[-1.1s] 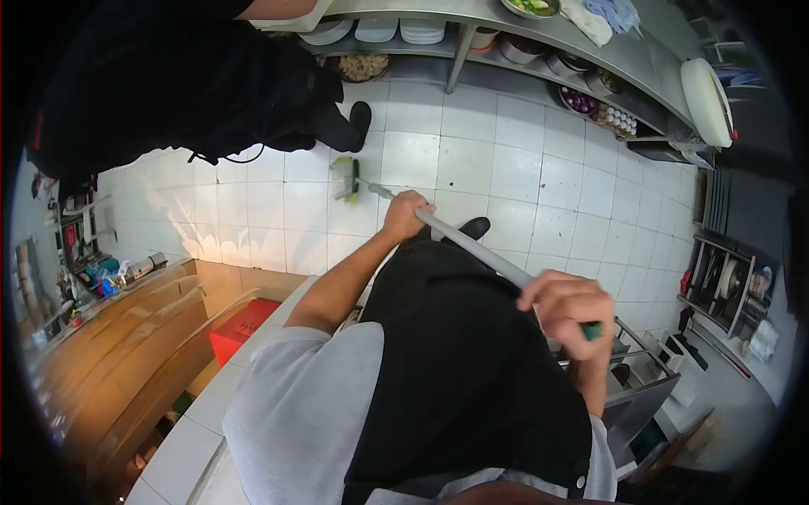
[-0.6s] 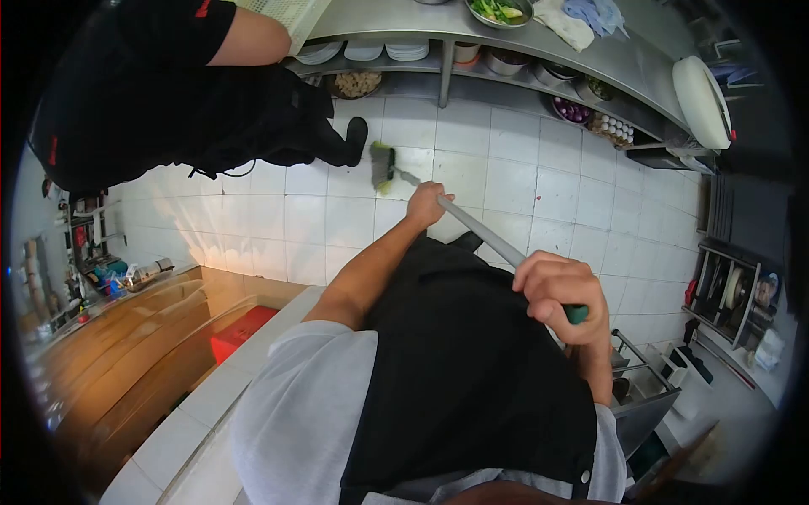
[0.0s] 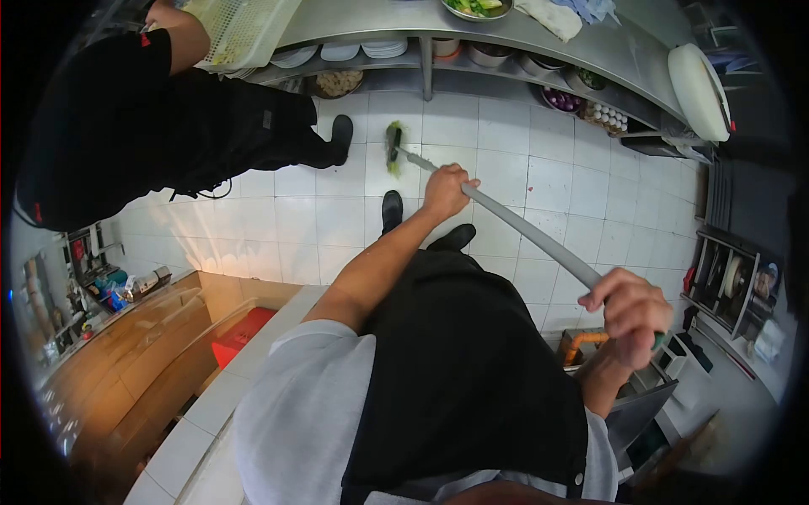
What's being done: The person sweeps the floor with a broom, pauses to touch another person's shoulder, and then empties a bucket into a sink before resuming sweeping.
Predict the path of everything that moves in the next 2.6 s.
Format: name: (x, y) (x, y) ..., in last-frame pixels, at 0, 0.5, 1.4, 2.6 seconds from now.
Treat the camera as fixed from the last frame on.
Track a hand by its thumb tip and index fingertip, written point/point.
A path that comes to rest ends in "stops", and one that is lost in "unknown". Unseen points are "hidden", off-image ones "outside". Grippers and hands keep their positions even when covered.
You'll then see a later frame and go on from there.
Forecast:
broom with gray handle and green bristles: (499, 211) (468, 181) (441, 223) (627, 318)
left hand: (472, 180)/(459, 182) (471, 171)/(459, 170) (438, 208)/(427, 205) (593, 281)/(589, 275)
right hand: (624, 315)/(606, 325) (578, 323)/(555, 329) (495, 345)/(498, 341) (661, 463)/(650, 442)

